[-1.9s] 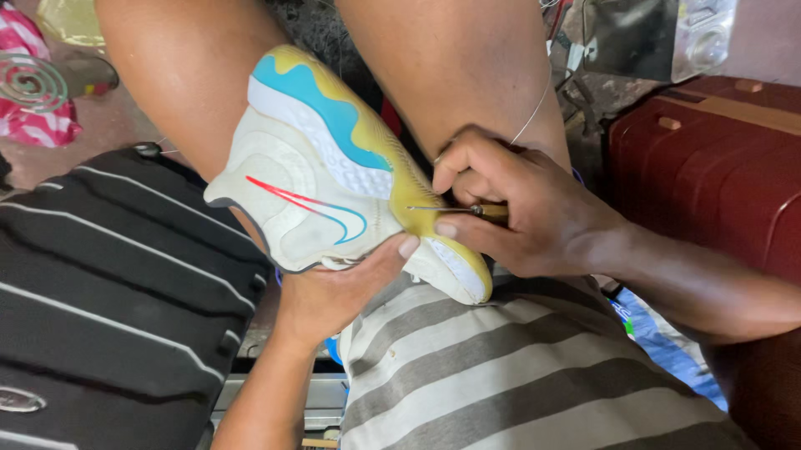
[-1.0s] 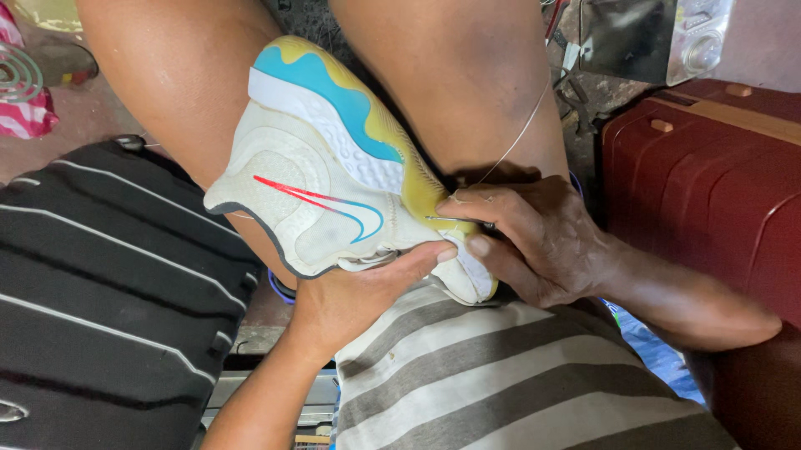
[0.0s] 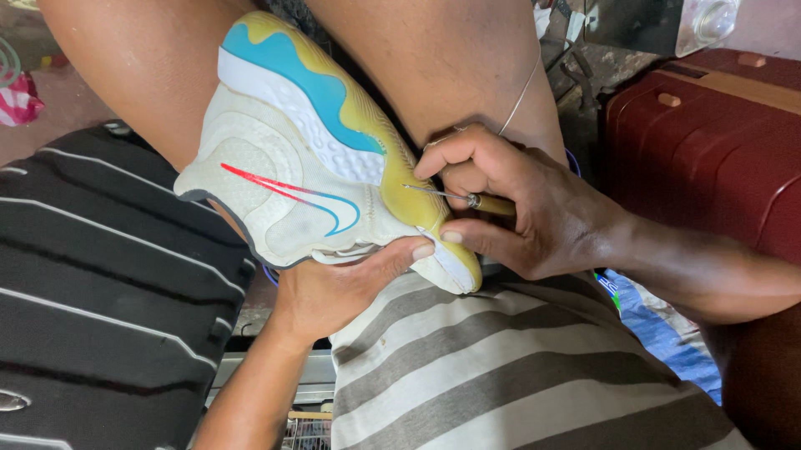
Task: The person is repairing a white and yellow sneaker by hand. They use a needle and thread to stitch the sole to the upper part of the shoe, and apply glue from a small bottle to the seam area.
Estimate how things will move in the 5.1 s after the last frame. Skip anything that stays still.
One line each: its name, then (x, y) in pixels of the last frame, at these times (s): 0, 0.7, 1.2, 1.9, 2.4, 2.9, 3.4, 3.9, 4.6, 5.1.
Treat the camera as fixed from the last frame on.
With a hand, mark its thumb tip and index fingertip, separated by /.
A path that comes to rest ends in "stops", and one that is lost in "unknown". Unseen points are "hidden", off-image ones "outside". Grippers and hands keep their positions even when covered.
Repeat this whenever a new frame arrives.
white and yellow sneaker: (313, 160) (306, 160) (308, 157) (307, 164) (277, 170) (299, 181) (310, 237) (329, 260) (262, 214) (259, 229)
stitching awl with wooden handle: (476, 200) (479, 199) (475, 194) (475, 191) (475, 198) (494, 219) (532, 232) (526, 226) (525, 178) (518, 182)
left hand: (421, 253)/(414, 229) (407, 223)/(397, 210) (425, 255)/(409, 232) (399, 219)/(387, 210) (392, 237)/(372, 207) (403, 245)/(377, 212) (409, 290)/(401, 266) (212, 376)/(177, 363) (458, 209)/(444, 162) (472, 206)/(454, 156)
right hand: (446, 233)/(427, 166) (450, 224)/(442, 194) (443, 224)/(449, 196) (446, 218)/(445, 198) (443, 236)/(450, 206) (472, 276)/(447, 210) (486, 247)/(481, 211) (470, 254)/(481, 216) (480, 201)/(475, 174) (484, 170)/(483, 166)

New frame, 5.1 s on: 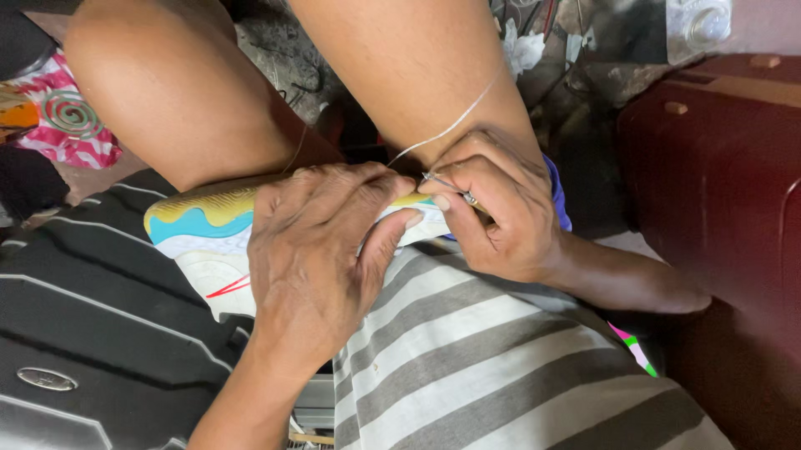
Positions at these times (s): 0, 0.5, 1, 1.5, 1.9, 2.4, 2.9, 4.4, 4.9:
white and yellow sneaker: (232, 238) (223, 226) (389, 261) (387, 257) (378, 264) (357, 280) (334, 277) (341, 243) (352, 131)
stitching awl with wooden handle: (471, 199) (487, 207) (503, 180) (495, 174) (499, 179) (472, 188) (434, 190) hidden hidden
left hand: (420, 220)/(402, 176) (410, 213)/(398, 176) (397, 212)/(389, 171) (395, 201)/(379, 166) (407, 211)/(377, 165) (373, 218)/(359, 164) (339, 197)/(348, 160) (294, 210)/(321, 222) (337, 130)/(340, 91)
right hand: (441, 188)/(438, 184) (431, 244)/(442, 172) (430, 228)/(426, 155) (422, 212)/(423, 159) (420, 218)/(426, 167) (393, 216)/(403, 168) (362, 204)/(367, 151) outside unknown

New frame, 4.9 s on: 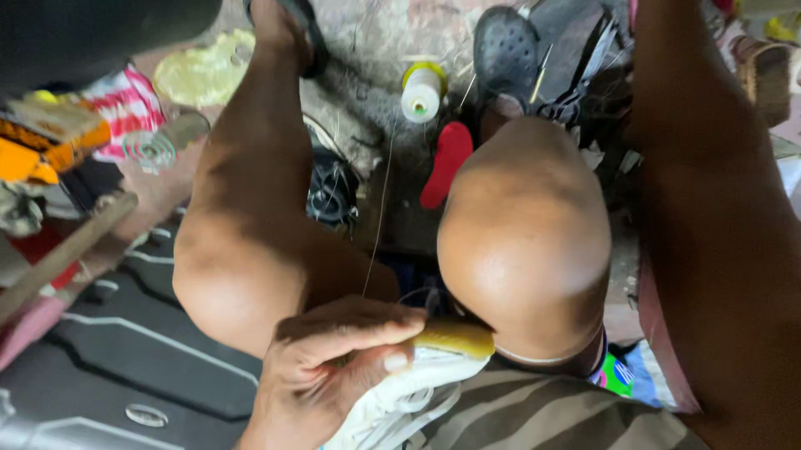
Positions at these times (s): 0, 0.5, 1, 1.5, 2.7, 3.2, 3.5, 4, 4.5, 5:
white and yellow sneaker: (419, 373) outside outside outside (440, 449) outside outside outside outside outside
small plastic glue bottle: hidden hidden (606, 427) (574, 410) (569, 378) (563, 388) (613, 422) outside outside outside
left hand: (404, 354)/(412, 323) (415, 441)/(413, 411) outside/(457, 443) outside/(467, 436) (473, 429)/(483, 421) (469, 417)/(472, 409) (466, 408)/(469, 397) (475, 417)/(478, 403) (478, 412)/(483, 403) (480, 409)/(483, 400)

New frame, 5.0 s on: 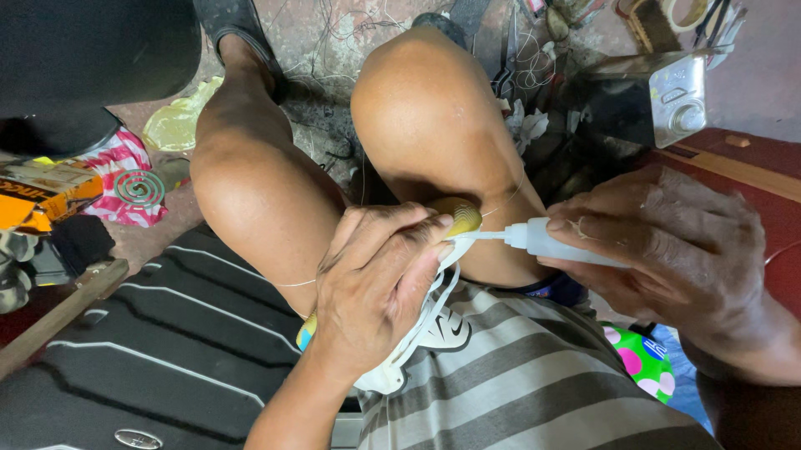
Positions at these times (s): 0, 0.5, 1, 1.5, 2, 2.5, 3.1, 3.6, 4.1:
white and yellow sneaker: (428, 300) (431, 298) (433, 316) (426, 320) (418, 317) (412, 317) (416, 318) (410, 318) (405, 324)
small plastic glue bottle: (559, 241) (581, 240) (500, 196) (479, 205) (484, 200) (462, 207) (467, 194) stops
left hand: (445, 249)/(440, 221) (448, 249)/(440, 220) (446, 250)/(442, 231) (438, 253)/(438, 232) (433, 259)/(428, 235) (431, 254)/(424, 236) (432, 257)/(428, 238) (437, 277)/(420, 239) (411, 281)/(395, 260)
right hand: (542, 255)/(562, 220) (560, 252)/(589, 216) (474, 223)/(480, 174) (459, 237)/(451, 185) (460, 236)/(450, 191) (451, 239)/(434, 185) (452, 229)/(433, 181) (452, 244)/(440, 182) (446, 238)/(434, 185)

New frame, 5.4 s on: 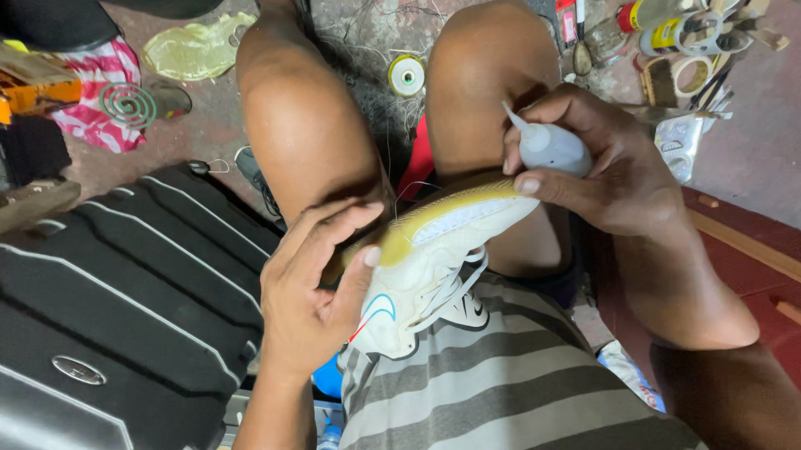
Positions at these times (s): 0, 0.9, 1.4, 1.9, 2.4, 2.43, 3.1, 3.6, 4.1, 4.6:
white and yellow sneaker: (419, 262) (443, 261) (440, 264) (450, 248) (460, 254) (460, 254) (462, 254) (457, 253) (463, 252) (469, 247)
small plastic glue bottle: (552, 148) (556, 150) (555, 149) (546, 162) (550, 168) (551, 166) (596, 213) (585, 210) (587, 208) (613, 165)
left hand: (384, 250)/(374, 205) (447, 249)/(424, 207) (447, 254)/(425, 205) (453, 242)/(443, 193) (467, 230)/(470, 201) (467, 229)/(470, 201) (472, 230)/(465, 196) (477, 231)/(469, 194) (477, 231)/(468, 193) (482, 232)/(478, 193)
right hand: (519, 185)/(524, 140) (521, 183)/(530, 137) (545, 171)/(538, 145) (515, 195)/(516, 147) (527, 201)/(526, 147) (534, 197)/(532, 145) (585, 232)/(585, 181) (565, 221)/(572, 180) (578, 201)/(584, 183) (582, 179)/(607, 135)

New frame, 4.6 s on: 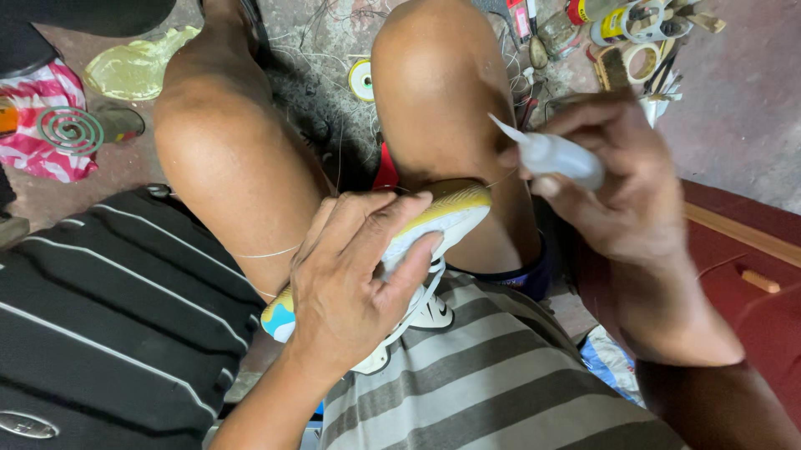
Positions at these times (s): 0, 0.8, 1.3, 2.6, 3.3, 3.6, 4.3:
white and yellow sneaker: (419, 256) (421, 268) (420, 266) (417, 255) (405, 259) (407, 256) (389, 281)
small plastic glue bottle: (557, 157) (480, 171) (468, 173) (480, 169) (477, 172) (488, 167) (511, 160)
left hand: (432, 238)/(421, 200) (433, 229)/(428, 205) (430, 224)/(426, 197) (422, 249)/(399, 212) (413, 251)/(387, 215) (409, 254)/(387, 219) (368, 330)/(332, 230)
right hand: (528, 174)/(547, 127) (449, 209)/(449, 154) (445, 207)/(442, 153) (455, 208)/(449, 153) (452, 223)/(448, 157) (459, 216)/(455, 152) (477, 223)/(477, 139)

